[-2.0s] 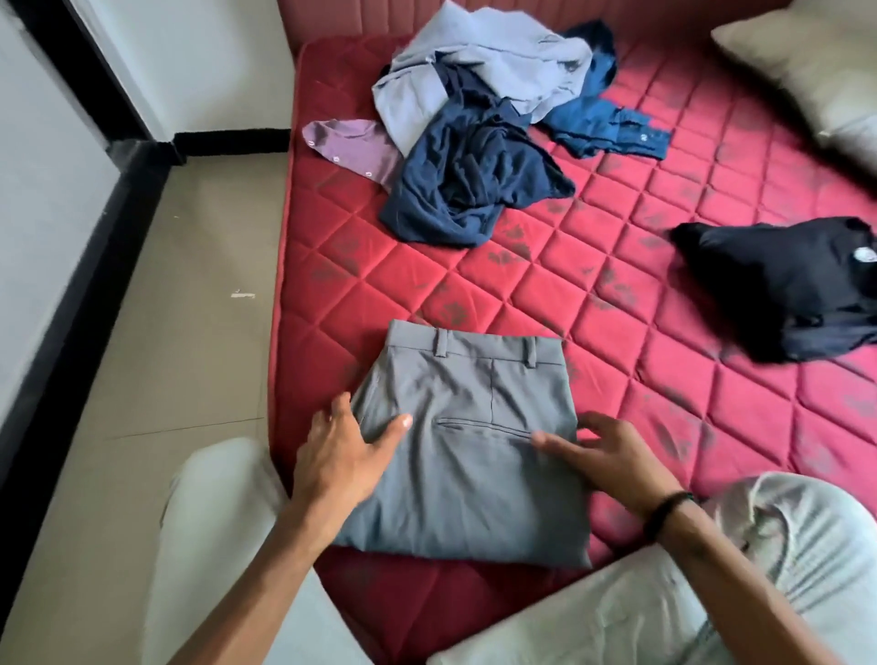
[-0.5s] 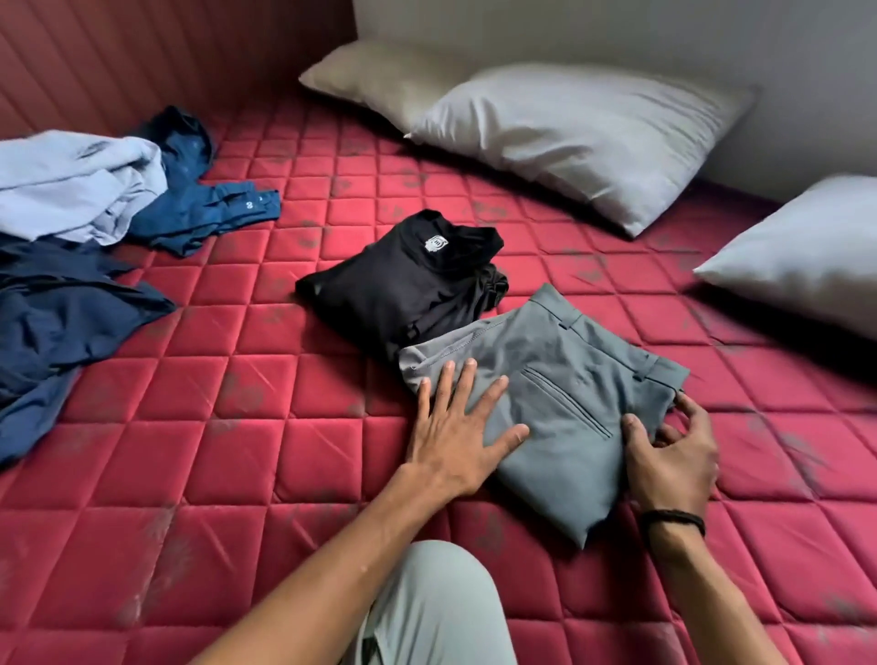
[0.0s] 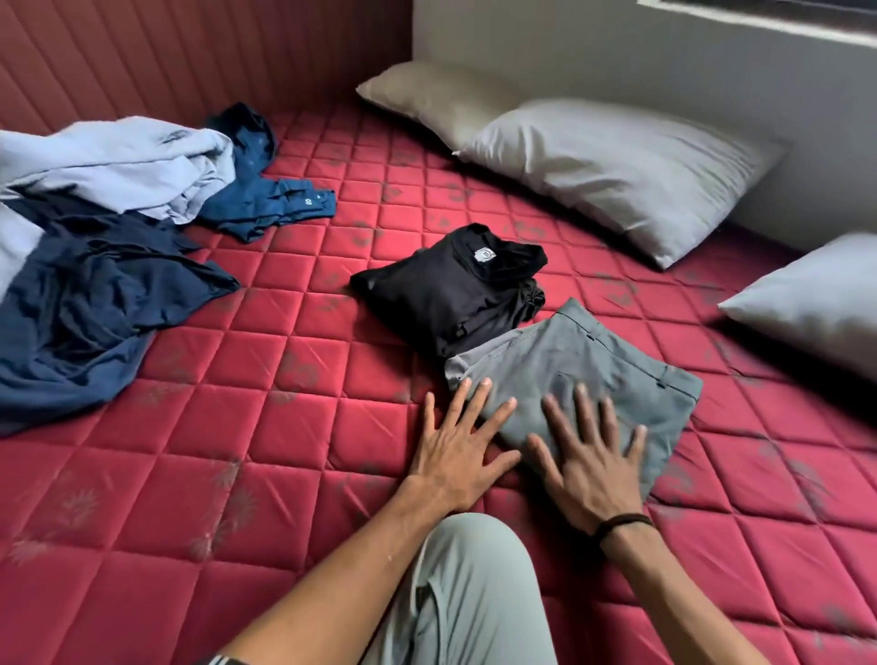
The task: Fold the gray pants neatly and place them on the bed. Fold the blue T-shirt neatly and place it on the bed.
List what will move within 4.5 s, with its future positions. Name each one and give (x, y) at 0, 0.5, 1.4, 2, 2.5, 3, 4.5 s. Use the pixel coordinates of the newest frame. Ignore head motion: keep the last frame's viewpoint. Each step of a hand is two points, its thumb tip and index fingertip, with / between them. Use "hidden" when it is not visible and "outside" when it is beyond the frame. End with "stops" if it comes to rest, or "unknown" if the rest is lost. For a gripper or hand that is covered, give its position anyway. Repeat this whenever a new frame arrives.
gray pants: (582, 391) (527, 384) stops
navy blue T-shirt: (96, 308) (96, 308) (126, 323) (117, 496) (112, 520) (103, 542) outside
left hand: (516, 456)/(509, 399) (253, 466)/(232, 420) outside outside outside outside unknown
right hand: (540, 437)/(564, 392) (376, 476)/(394, 438) (79, 506)/(76, 485) outside outside (126, 636)/(146, 615) unknown

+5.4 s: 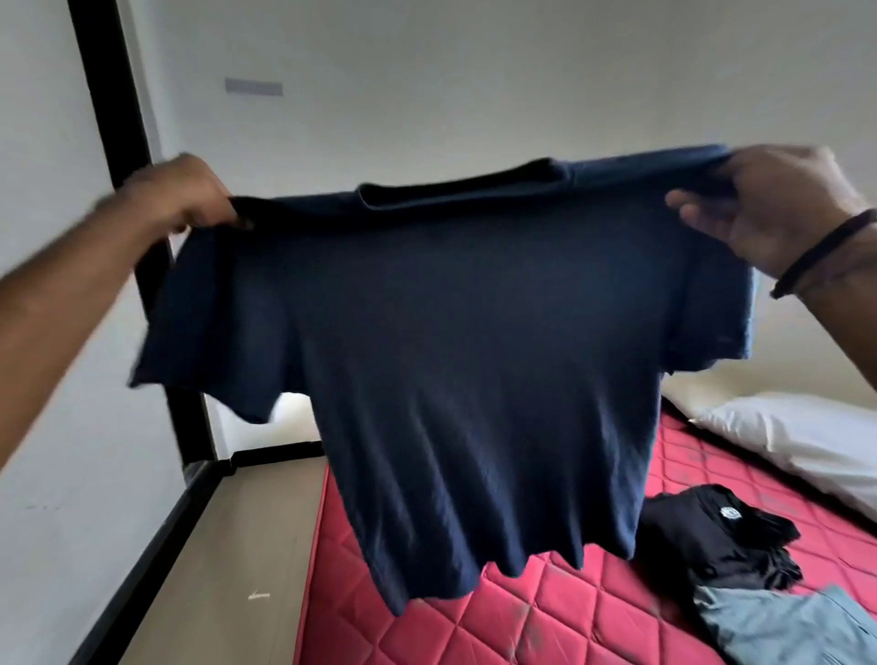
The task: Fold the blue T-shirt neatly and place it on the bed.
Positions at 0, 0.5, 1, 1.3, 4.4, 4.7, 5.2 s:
navy blue T-shirt: (473, 363) (469, 529) (502, 527) (507, 530) (429, 582) (447, 598) (461, 589)
left hand: (260, 236)/(226, 225) (322, 406)/(315, 399) (462, 452)/(446, 436) (404, 584)/(375, 577) (383, 526)/(375, 506) (380, 553)/(369, 529) (406, 601)/(395, 574)
right hand: (718, 183)/(708, 164) (635, 393)/(631, 385) (572, 453)/(583, 445) (570, 649)/(608, 649) (402, 648)/(406, 650) (580, 584)/(593, 560) (627, 612)/(675, 619)

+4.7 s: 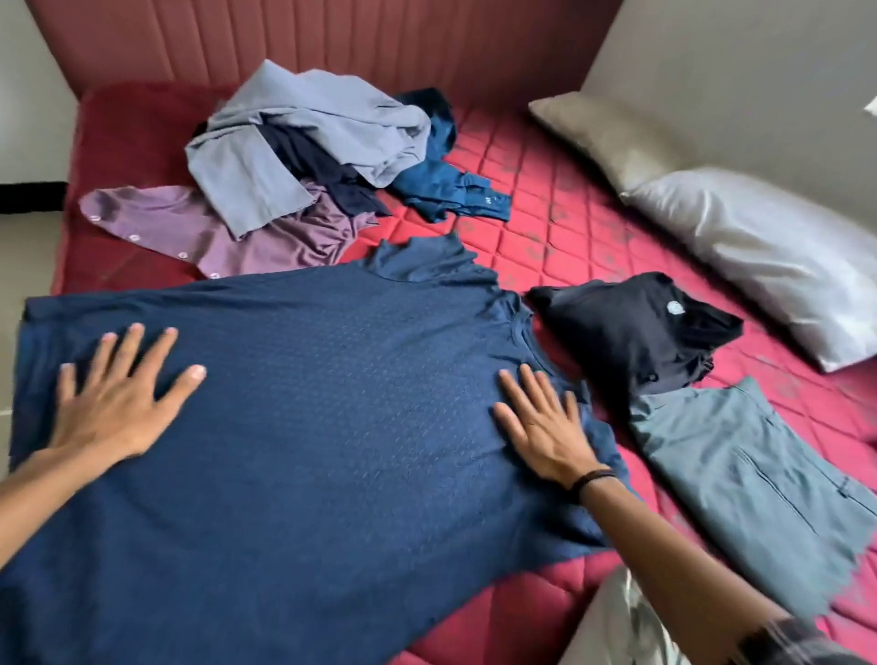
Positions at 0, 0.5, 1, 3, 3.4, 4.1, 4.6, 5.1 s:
navy blue T-shirt: (315, 446) (338, 437) (441, 405) (398, 405) (313, 439) (339, 412) (339, 401) (320, 395)
left hand: (192, 377)/(168, 337) (245, 452)/(221, 411) (489, 299)/(512, 285) (149, 260)/(176, 248) (74, 302)/(74, 278) (71, 329)/(60, 314) (67, 298)/(75, 288) (243, 367)/(229, 327)
right hand: (509, 404)/(521, 368) (557, 427)/(605, 428) (561, 443)/(586, 433) (201, 643)/(207, 636) outside (578, 424)/(583, 411) (436, 243)/(434, 238) (400, 360)/(399, 321)

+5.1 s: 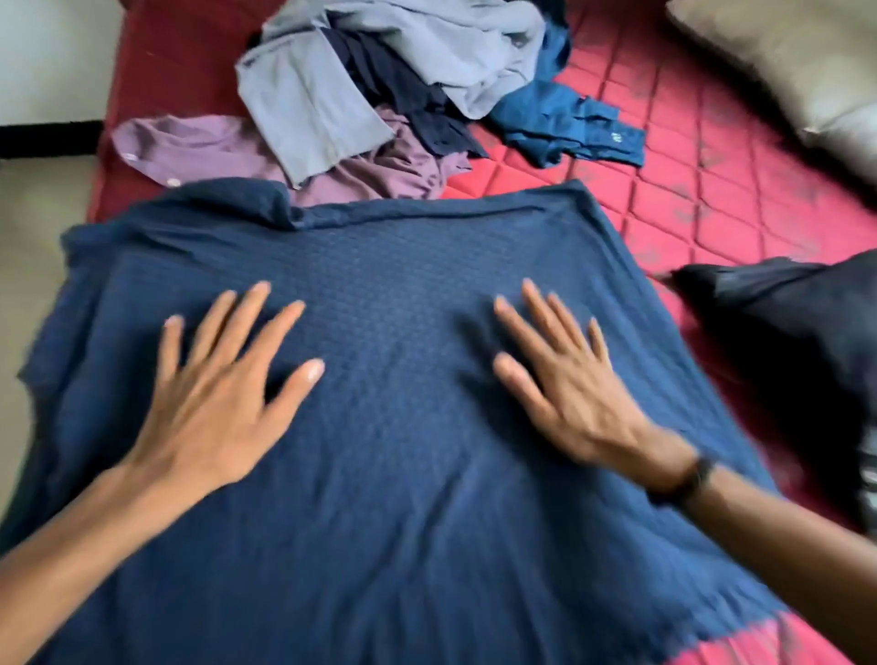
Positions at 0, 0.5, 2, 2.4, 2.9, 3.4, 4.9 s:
navy blue T-shirt: (397, 411) (420, 457) (405, 330) (382, 353) (404, 393) (445, 505) (486, 533)
left hand: (300, 370)/(283, 311) outside/(217, 596) outside (83, 587)/(102, 534) outside/(11, 610) outside outside
right hand: (508, 369)/(508, 311) (744, 582)/(724, 495) (630, 290)/(652, 306) (652, 450)/(629, 406) (803, 502)/(785, 495) (657, 642)/(638, 575) outside

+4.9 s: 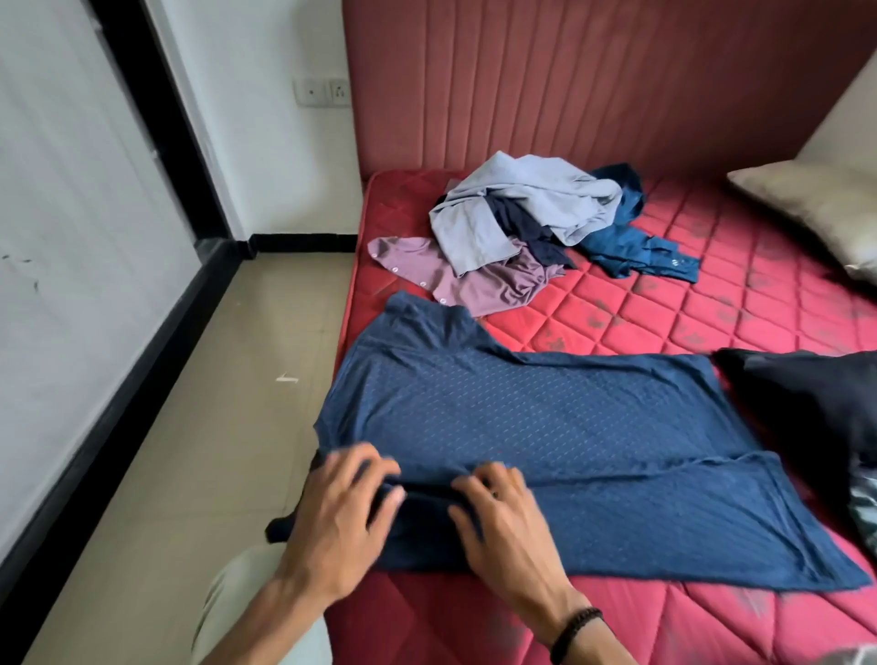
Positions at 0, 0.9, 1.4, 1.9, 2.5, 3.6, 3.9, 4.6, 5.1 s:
navy blue T-shirt: (562, 459) (503, 460) (523, 457) (528, 485) (565, 500) (545, 489) (555, 496) (519, 491) (506, 490)
left hand: (401, 502)/(396, 491) (422, 296)/(422, 312) (404, 282)/(414, 280) (381, 423)/(373, 390) (352, 529)/(362, 501) (339, 519)/(334, 490) (317, 534)/(319, 505) (474, 472)/(466, 446) (771, 470)/(756, 501)
right hand: (452, 512)/(454, 496) (700, 372)/(690, 371) (671, 368)/(657, 357) (778, 495)/(764, 472) (705, 540)/(708, 509) (406, 493)/(438, 477) (435, 501)/(440, 467) (720, 497)/(748, 486) (770, 487)/(793, 488)

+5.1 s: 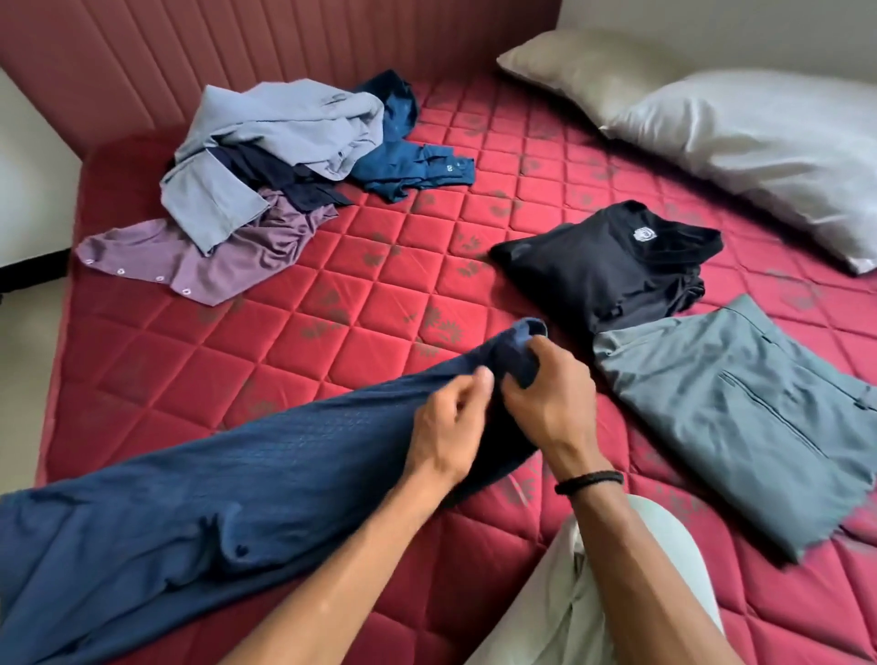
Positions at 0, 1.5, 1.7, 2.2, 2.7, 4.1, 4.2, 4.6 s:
navy blue T-shirt: (281, 487) (241, 512) (259, 503) (380, 457) (304, 481) (302, 478) (270, 482) (139, 616)
left hand: (493, 370)/(500, 400) (343, 481)/(322, 437) (381, 460)/(354, 418) (441, 355)/(471, 381) (248, 456)/(263, 455) (249, 534)/(239, 502) (207, 532)/(228, 512) (16, 561)/(140, 544)
right hand: (510, 381)/(526, 375) (387, 442)/(400, 434) (420, 406)/(427, 400) (477, 349)/(478, 343) (307, 480)/(315, 423) (331, 454)/(352, 434) (314, 455)/(330, 430) outside

